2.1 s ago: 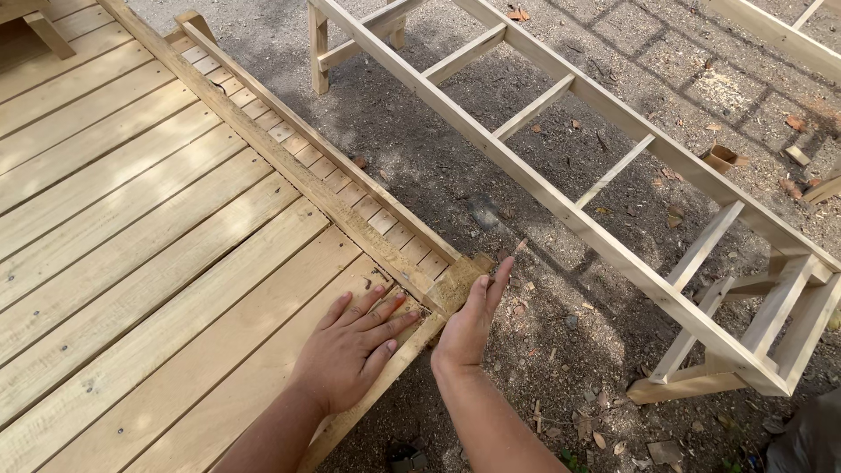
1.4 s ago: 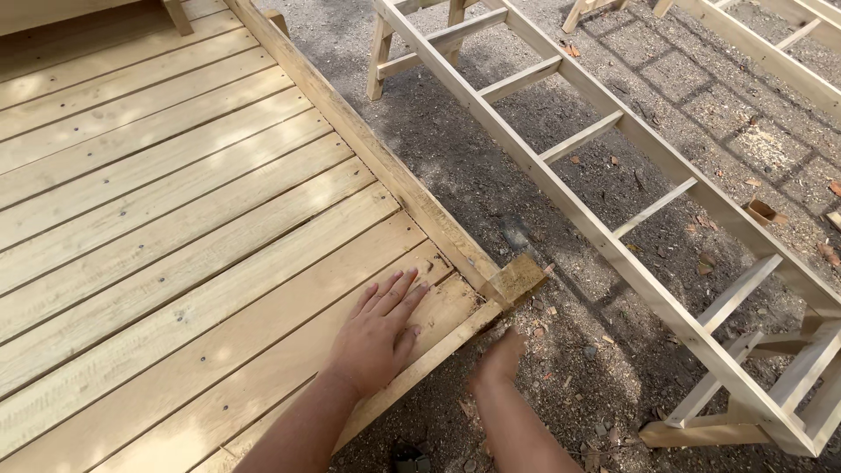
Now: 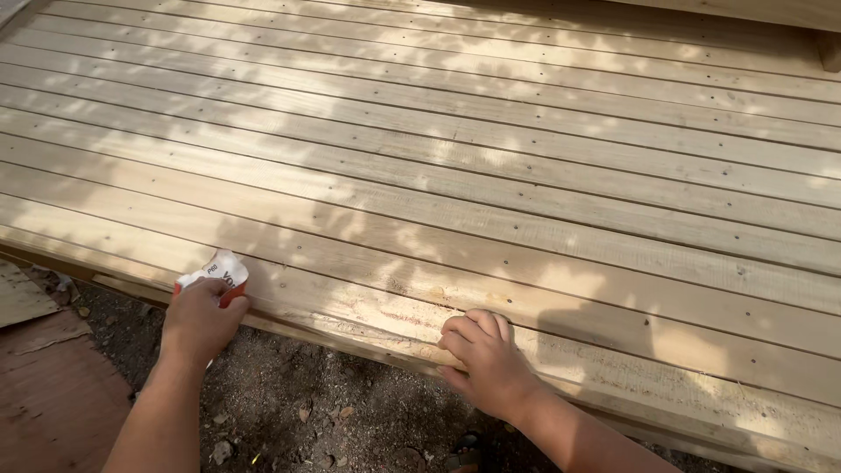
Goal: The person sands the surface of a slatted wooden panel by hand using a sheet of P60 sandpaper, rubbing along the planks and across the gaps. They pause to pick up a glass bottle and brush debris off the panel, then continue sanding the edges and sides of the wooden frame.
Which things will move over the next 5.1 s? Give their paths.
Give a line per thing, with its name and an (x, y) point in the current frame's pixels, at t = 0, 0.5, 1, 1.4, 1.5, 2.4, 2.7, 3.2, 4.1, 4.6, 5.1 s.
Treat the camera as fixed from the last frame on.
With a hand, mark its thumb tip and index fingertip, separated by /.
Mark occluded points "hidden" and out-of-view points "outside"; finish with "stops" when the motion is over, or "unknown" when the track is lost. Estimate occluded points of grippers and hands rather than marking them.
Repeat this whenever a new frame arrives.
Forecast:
orange and white sandpaper sheet: (215, 276) (261, 298) (426, 374) (417, 367) (440, 340) (455, 287) (474, 283) outside (450, 378) (486, 405) (374, 373)
left hand: (244, 296)/(231, 287) (296, 305)/(290, 281) (399, 373)/(421, 346) (350, 382)/(375, 367) (336, 374)/(355, 371) (425, 264)/(430, 240) (435, 261)/(443, 232) (423, 293)/(453, 272) (402, 304)/(437, 274) (400, 303)/(436, 274) (411, 308)/(447, 278)
right hand: (442, 374)/(443, 349) (462, 373)/(455, 342) (496, 342)/(485, 314) (437, 345)/(425, 329) (453, 321)/(445, 306) (467, 269)/(462, 264) (489, 274)/(488, 268) (496, 468)/(528, 470) (428, 368)/(470, 387) (462, 393)/(498, 412) (351, 357)/(390, 394)

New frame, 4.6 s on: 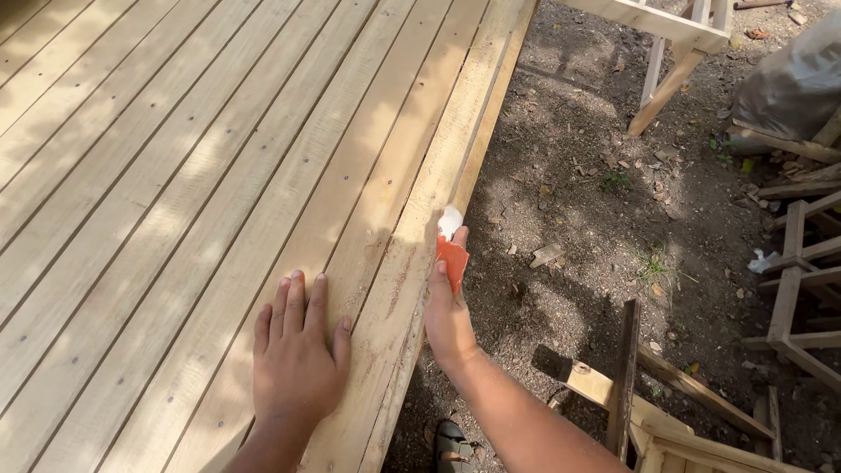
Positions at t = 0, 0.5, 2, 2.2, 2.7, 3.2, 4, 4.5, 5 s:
orange and white sandpaper sheet: (451, 250) (412, 365) (460, 218) (415, 353) (460, 233) (450, 258) (429, 318) (429, 321) (404, 391)
right hand: (441, 266)/(454, 243) (395, 391)/(432, 350) (451, 236)/(425, 227) (409, 372)/(413, 334) (451, 247)/(415, 237) (440, 268)/(406, 259) (422, 337)/(383, 324) (418, 345)/(375, 335) (392, 417)/(356, 408)

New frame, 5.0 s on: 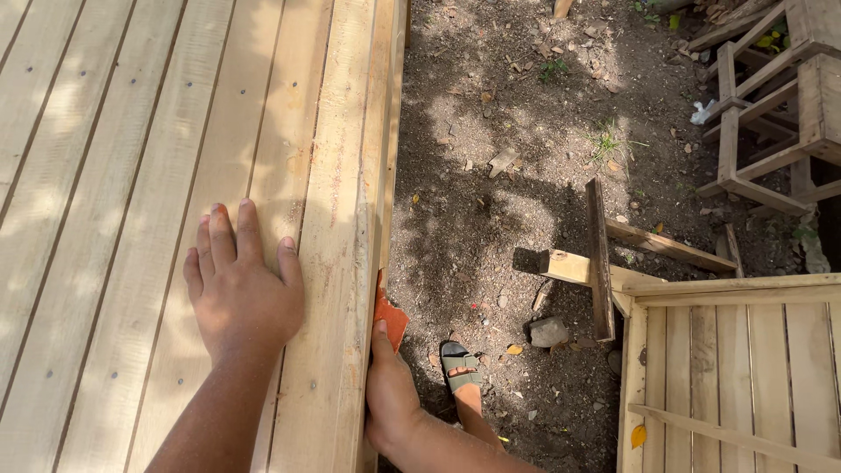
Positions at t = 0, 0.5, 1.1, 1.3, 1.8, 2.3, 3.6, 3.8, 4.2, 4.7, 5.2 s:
orange and white sandpaper sheet: (388, 315) (388, 346) (389, 304) (393, 248) (396, 202) (371, 129) (242, 215) (380, 201) (362, 184) (418, 135) (375, 163)
left hand: (284, 245)/(240, 205) (286, 244)/(242, 204) (287, 245)/(241, 203) (284, 245)/(240, 204) (284, 250)/(238, 209) (290, 265)/(244, 220) (285, 243)/(267, 211) (381, 224)/(383, 154) (408, 175)/(402, 123) (396, 92)/(360, 52) (437, 178)/(374, 100)
right hand: (381, 341)/(345, 346) (383, 355)/(348, 355) (383, 312)/(347, 314) (381, 252)/(337, 259) (389, 214)/(353, 225) (364, 151)/(379, 111) (393, 203)/(377, 198) (451, 194)/(439, 187) (469, 152)/(457, 155) (408, 103)/(403, 116) (402, 137)/(397, 142)

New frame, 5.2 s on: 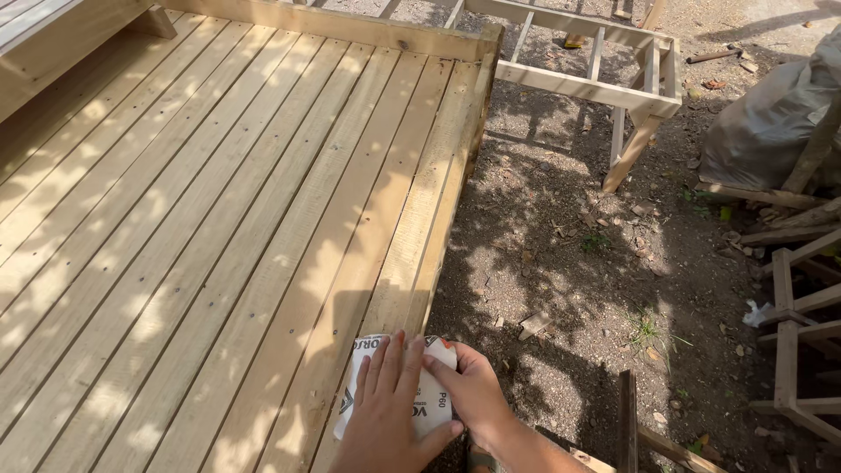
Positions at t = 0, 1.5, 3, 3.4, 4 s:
orange and white sandpaper sheet: (397, 386) (441, 216) (383, 371) (448, 158) (431, 205)
left hand: (450, 422)/(407, 333) (456, 205)/(429, 182) (412, 341)/(379, 300) (472, 138)/(440, 123) (454, 186)/(427, 188)
right hand: (427, 357)/(423, 357) (464, 235)/(457, 244) (447, 270)/(444, 279) (495, 197)/(491, 205) (479, 185)/(476, 189)

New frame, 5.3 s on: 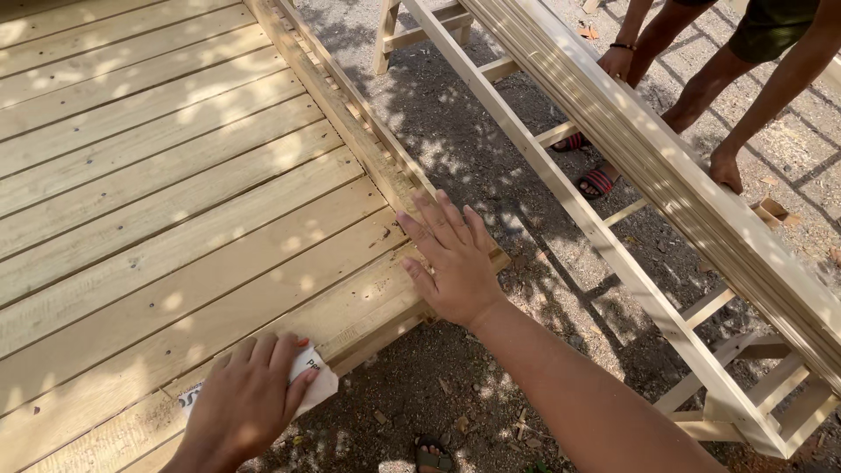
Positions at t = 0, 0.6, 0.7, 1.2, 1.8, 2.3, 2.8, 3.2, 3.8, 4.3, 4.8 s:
orange and white sandpaper sheet: (269, 385) (321, 352) (221, 416) (404, 299) (336, 347) (148, 462) (411, 294) (156, 454) (265, 387) (385, 315) (248, 397)
left hand: (323, 363)/(301, 344) (363, 347)/(340, 331) (287, 395)/(274, 364) (446, 293)/(421, 282) (371, 325)/(346, 310) (219, 419)/(197, 385) (440, 281)/(415, 273) (230, 415)/(215, 391) (312, 366)/(293, 349) (420, 298)/(396, 290) (297, 381)/(277, 360)
right hand: (413, 260)/(413, 216) (424, 210)/(426, 212) (424, 212)/(427, 212) (428, 211)/(432, 210) (426, 211)/(429, 208) (426, 208)/(431, 206) (433, 206)/(436, 199) (427, 208)/(432, 207) (430, 208)/(433, 205) (435, 206)/(438, 204) (403, 233)/(392, 190)

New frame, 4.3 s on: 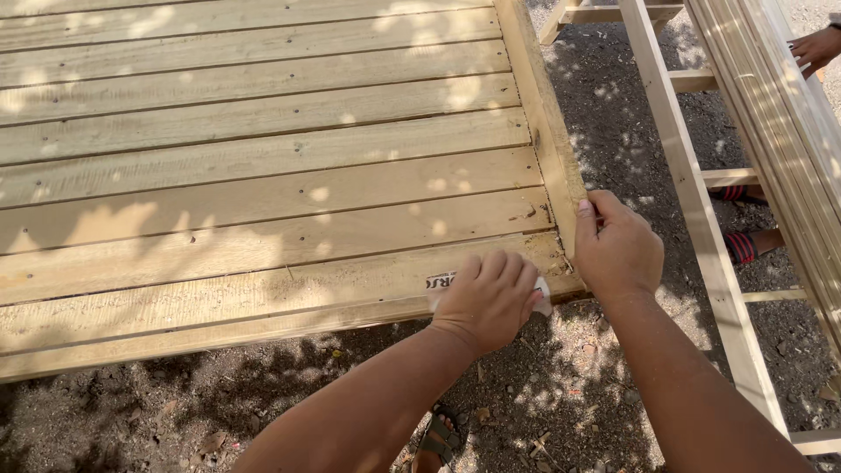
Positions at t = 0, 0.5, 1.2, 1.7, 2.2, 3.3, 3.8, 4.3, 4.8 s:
orange and white sandpaper sheet: (488, 292) (342, 308) outside (343, 313) (483, 291) (274, 320) (511, 287) (254, 329) (170, 345)
left hand: (530, 292)/(508, 273) (389, 314)/(377, 287) (65, 372)/(77, 332) (390, 321)/(373, 295) (520, 294)/(504, 268) (349, 320)/(334, 292) (559, 287)/(535, 267) (300, 329)/(296, 303) (227, 347)/(229, 317)
right hand: (585, 206)/(587, 204) (541, 219)/(551, 172) (390, 261)/(404, 209) (407, 263)/(428, 203) (576, 211)/(605, 158) (555, 208)/(578, 167) (557, 208)/(581, 162) (472, 242)/(492, 196) (482, 243)/(498, 202)

